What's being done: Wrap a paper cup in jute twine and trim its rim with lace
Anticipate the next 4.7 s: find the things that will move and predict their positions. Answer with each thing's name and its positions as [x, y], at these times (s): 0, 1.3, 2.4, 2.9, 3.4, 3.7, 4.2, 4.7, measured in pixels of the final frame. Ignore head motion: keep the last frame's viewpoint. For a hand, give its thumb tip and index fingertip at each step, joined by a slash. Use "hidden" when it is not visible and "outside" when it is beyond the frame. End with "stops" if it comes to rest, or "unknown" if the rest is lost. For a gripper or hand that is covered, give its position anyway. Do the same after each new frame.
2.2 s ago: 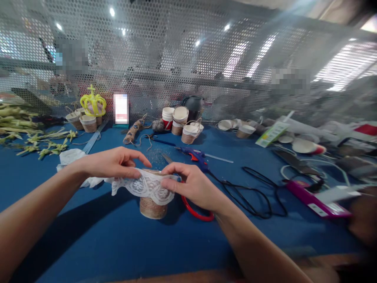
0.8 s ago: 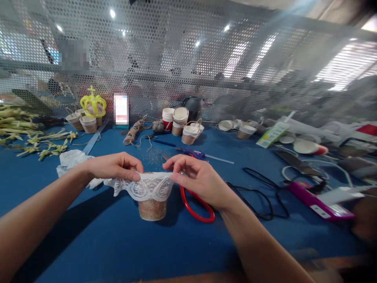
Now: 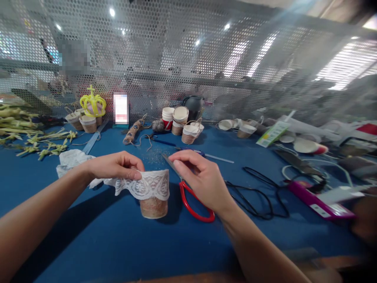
jute-wrapped paper cup: [154, 203] [160, 196] [160, 172] [157, 174] [156, 167] [160, 164] [159, 170] [155, 170]
long white lace ribbon: [137, 187] [137, 190] [83, 167] [84, 167] [86, 168] stops
left hand: [143, 179]/[140, 182] [146, 185]/[155, 174] [151, 183]/[153, 174] [152, 179]/[150, 181] [152, 176]/[150, 164] [148, 170]/[145, 159] [149, 172]/[152, 167] [152, 177]/[152, 172]
right hand: [174, 163]/[169, 163] [169, 173]/[172, 179] [167, 173]/[168, 180] [168, 174]/[164, 174] [161, 174]/[159, 178] [165, 169]/[165, 174] [166, 171]/[167, 178] [159, 175]/[155, 178]

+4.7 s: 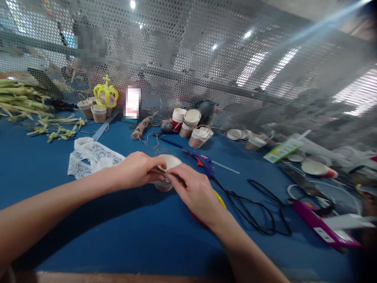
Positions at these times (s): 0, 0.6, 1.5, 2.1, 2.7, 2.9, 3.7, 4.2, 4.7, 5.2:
jute-wrapped paper cup: [167, 170] [171, 160] [172, 161] [170, 164] [166, 183] [164, 193] [174, 171] [177, 169] [173, 149] [158, 143]
long white lace ribbon: [100, 158] [104, 161] [104, 161] [104, 162] [103, 161] [103, 161] [126, 179] [126, 176] [115, 147] [99, 137]
left hand: [163, 176]/[162, 171] [164, 173]/[158, 169] [171, 179]/[166, 174] [167, 171]/[165, 175] [165, 170]/[164, 168] [165, 175]/[162, 177] [161, 151]/[158, 148] [166, 158]/[155, 162] [127, 103]/[122, 110] [116, 87]/[110, 94]
right hand: [171, 175]/[166, 178] [176, 169]/[173, 172] [176, 170]/[174, 174] [173, 173]/[173, 174] [172, 174]/[172, 177] [170, 176]/[170, 177] [169, 170]/[176, 148] [168, 173]/[178, 145] [172, 160]/[174, 146] [150, 151]/[156, 141]

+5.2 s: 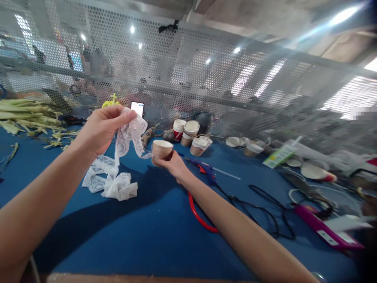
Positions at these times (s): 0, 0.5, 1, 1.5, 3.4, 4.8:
long white lace ribbon: [121, 149] [126, 159] [121, 168] [126, 172] [137, 189] [139, 192]
left hand: [135, 112]/[130, 117] [148, 119]/[143, 123] [177, 160]/[176, 167] [175, 164]/[174, 174] [172, 170]/[170, 173] [170, 178]/[162, 180]
right hand: [156, 160]/[161, 151] [155, 165]/[160, 151] [178, 171]/[176, 163] [180, 170]/[174, 167] [178, 177]/[176, 177] [178, 176]/[174, 175]

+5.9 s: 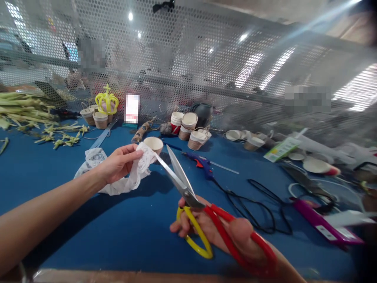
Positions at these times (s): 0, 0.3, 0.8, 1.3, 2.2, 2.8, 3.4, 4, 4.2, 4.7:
long white lace ribbon: [125, 183] [122, 179] [122, 178] [120, 179] [117, 181] [118, 182] [118, 183] [115, 183] [115, 182] [115, 186]
red and yellow scissors: [199, 206] [194, 202] [190, 197] [183, 196] [178, 194] stops
left hand: [146, 152]/[142, 154] [143, 149]/[140, 150] [144, 152]/[141, 155] [148, 158]/[144, 160] [150, 167]/[145, 172] [150, 168]/[145, 173] [150, 168]/[145, 172] [150, 167]/[146, 170] [151, 169]/[150, 171] [151, 175]/[147, 178]
right hand: [238, 219]/[179, 205] [225, 202]/[183, 204] [218, 196]/[178, 201] [206, 191]/[171, 198] [204, 194]/[165, 198] [190, 187]/[169, 201] [215, 200]/[168, 202] [201, 191]/[170, 205] [192, 188]/[171, 205] [195, 194]/[167, 201]

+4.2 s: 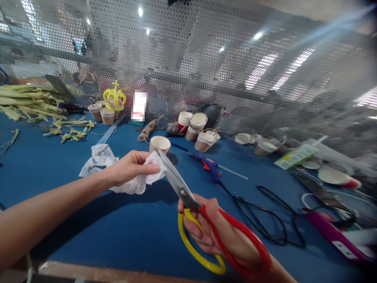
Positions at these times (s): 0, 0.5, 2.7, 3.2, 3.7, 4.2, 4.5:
long white lace ribbon: [131, 186] [130, 189] hidden [106, 155] [107, 152] [103, 141] [95, 151]
short white lace strip: hidden hidden [205, 166] [191, 194] [223, 244] [180, 201] [169, 207]
red and yellow scissors: [192, 203] [190, 201] [211, 217] stops
left hand: [161, 170]/[159, 172] [161, 177]/[156, 179] unknown
right hand: [207, 194]/[181, 210] [211, 201]/[177, 205] [237, 163]/[235, 166] [222, 191]/[218, 196] [247, 204]/[241, 211] [204, 176]/[206, 184] [193, 176]/[195, 183]

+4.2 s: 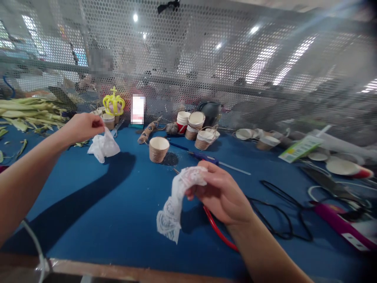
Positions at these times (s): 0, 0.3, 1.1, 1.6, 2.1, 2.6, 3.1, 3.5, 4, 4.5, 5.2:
long white lace ribbon: [104, 145] [94, 153] [112, 147] [107, 146] stops
short white lace strip: [177, 197] [170, 204] [169, 205] [170, 206] [170, 206] [166, 175] [158, 175] [151, 182] [152, 182] [145, 180] [145, 178]
red and yellow scissors: [209, 214] [209, 214] [209, 214] [209, 214] [209, 214] [209, 211] [213, 210] [218, 197] stops
left hand: [105, 129]/[102, 131] [127, 138]/[124, 144] [100, 130]/[100, 130] [131, 161]/[131, 156] [154, 185]/[145, 177] [169, 170]/[165, 166] [161, 174]/[157, 173] [131, 187]/[139, 179] [127, 183]/[126, 180] [127, 173]/[127, 170] [126, 170]/[126, 171]
right hand: [197, 172]/[199, 179] [191, 173]/[192, 180] [181, 174]/[184, 183] [182, 176]/[185, 184] [188, 183]/[178, 177] [196, 190]/[192, 184] [170, 163]/[161, 168] [164, 182]/[168, 189] [173, 182]/[174, 186] [171, 187]/[176, 185] [172, 187]/[173, 186]

